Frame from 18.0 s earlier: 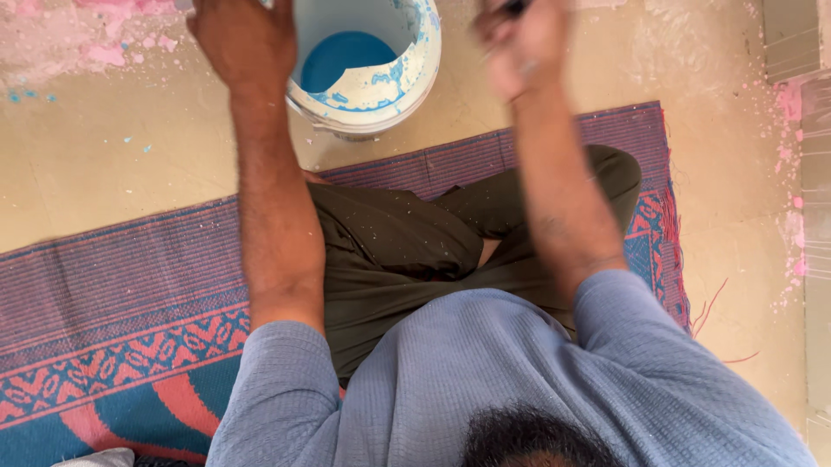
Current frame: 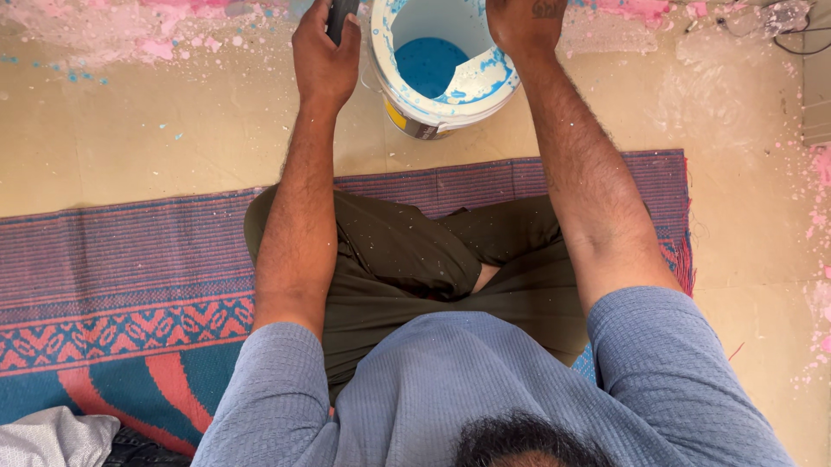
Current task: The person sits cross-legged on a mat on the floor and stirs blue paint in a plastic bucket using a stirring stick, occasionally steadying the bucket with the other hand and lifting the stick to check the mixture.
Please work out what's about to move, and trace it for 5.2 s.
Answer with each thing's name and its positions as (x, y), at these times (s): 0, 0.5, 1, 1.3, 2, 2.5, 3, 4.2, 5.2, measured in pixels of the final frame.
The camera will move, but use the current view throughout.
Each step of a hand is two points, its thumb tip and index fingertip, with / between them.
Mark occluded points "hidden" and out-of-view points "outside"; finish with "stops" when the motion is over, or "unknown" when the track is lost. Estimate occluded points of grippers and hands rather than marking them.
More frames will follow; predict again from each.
white plastic paint bucket: (444, 62) (444, 62) (444, 62) (444, 62) (450, 75) (454, 80) (463, 90) (473, 114) (470, 111)
black-handled paint roller: (341, 18) (346, 23) (388, 32) (469, 53) (560, 86) (553, 74) (588, 100) (482, 86) (478, 102)
left hand: (352, 18)/(342, 3) (350, 33)/(351, 25) (377, 48)/(379, 22) (450, 95)/(439, 73) (373, 29)/(369, 49) (409, 50)/(402, 40) (417, 77)/(411, 52) (435, 105)/(426, 58) (427, 92)/(421, 63)

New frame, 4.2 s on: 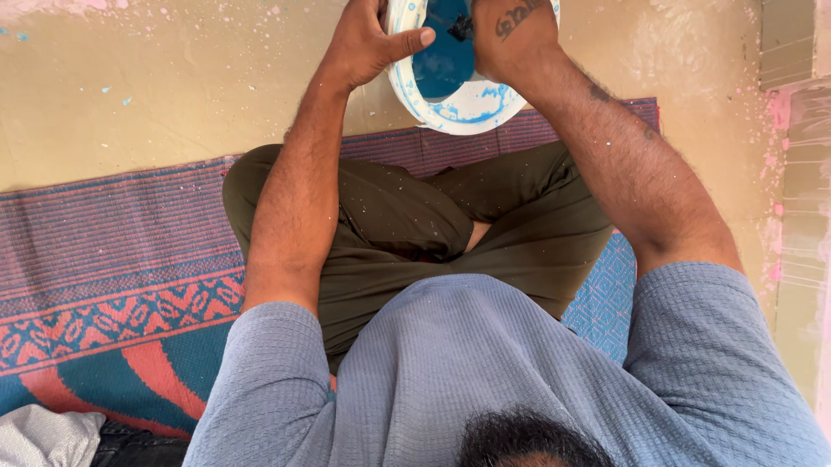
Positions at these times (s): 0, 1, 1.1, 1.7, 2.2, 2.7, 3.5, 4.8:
white plastic paint bucket: (465, 60) (461, 57) (459, 53) (454, 47) (456, 49) (455, 49) (455, 48) (444, 34)
black-handled paint roller: (473, 29) (475, 43) (485, 37) (550, 77) (548, 83) (544, 84) (545, 82) (561, 118)
left hand: (428, 48)/outside (418, 34)/(406, 3) (416, 32)/outside (401, 21)/outside (405, 26)/outside (402, 24)/(397, 4) (404, 23)/outside (390, 7)/outside
right hand: (483, 44)/(484, 20) (476, 60)/(484, 37) (486, 55)/(496, 32) (546, 94)/(564, 66) (541, 103)/(550, 82) (537, 105)/(552, 79) (535, 102)/(545, 79) (556, 136)/(564, 108)

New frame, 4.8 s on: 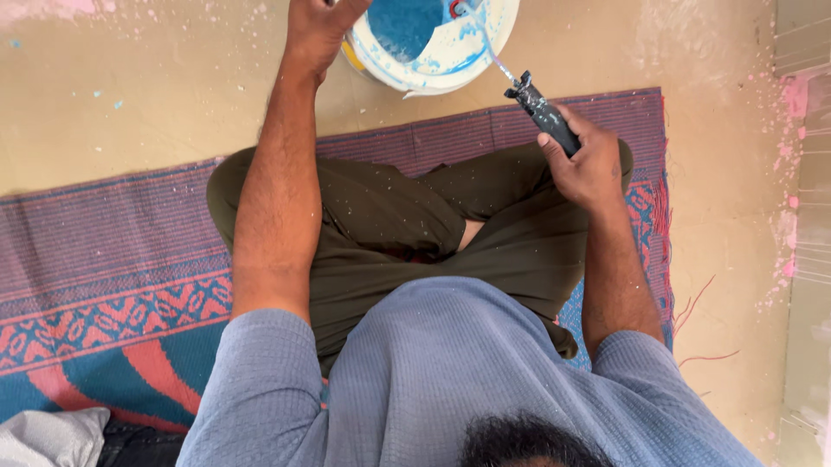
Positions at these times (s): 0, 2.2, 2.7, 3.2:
white plastic paint bucket: (430, 29) hidden (411, 17) (411, 17)
black-handled paint roller: (545, 115) (511, 88) (442, 78) (428, 89)
right hand: (541, 134)/(548, 105) (517, 105)/(506, 92) (443, 112)/(445, 63) (425, 126)/(436, 74)

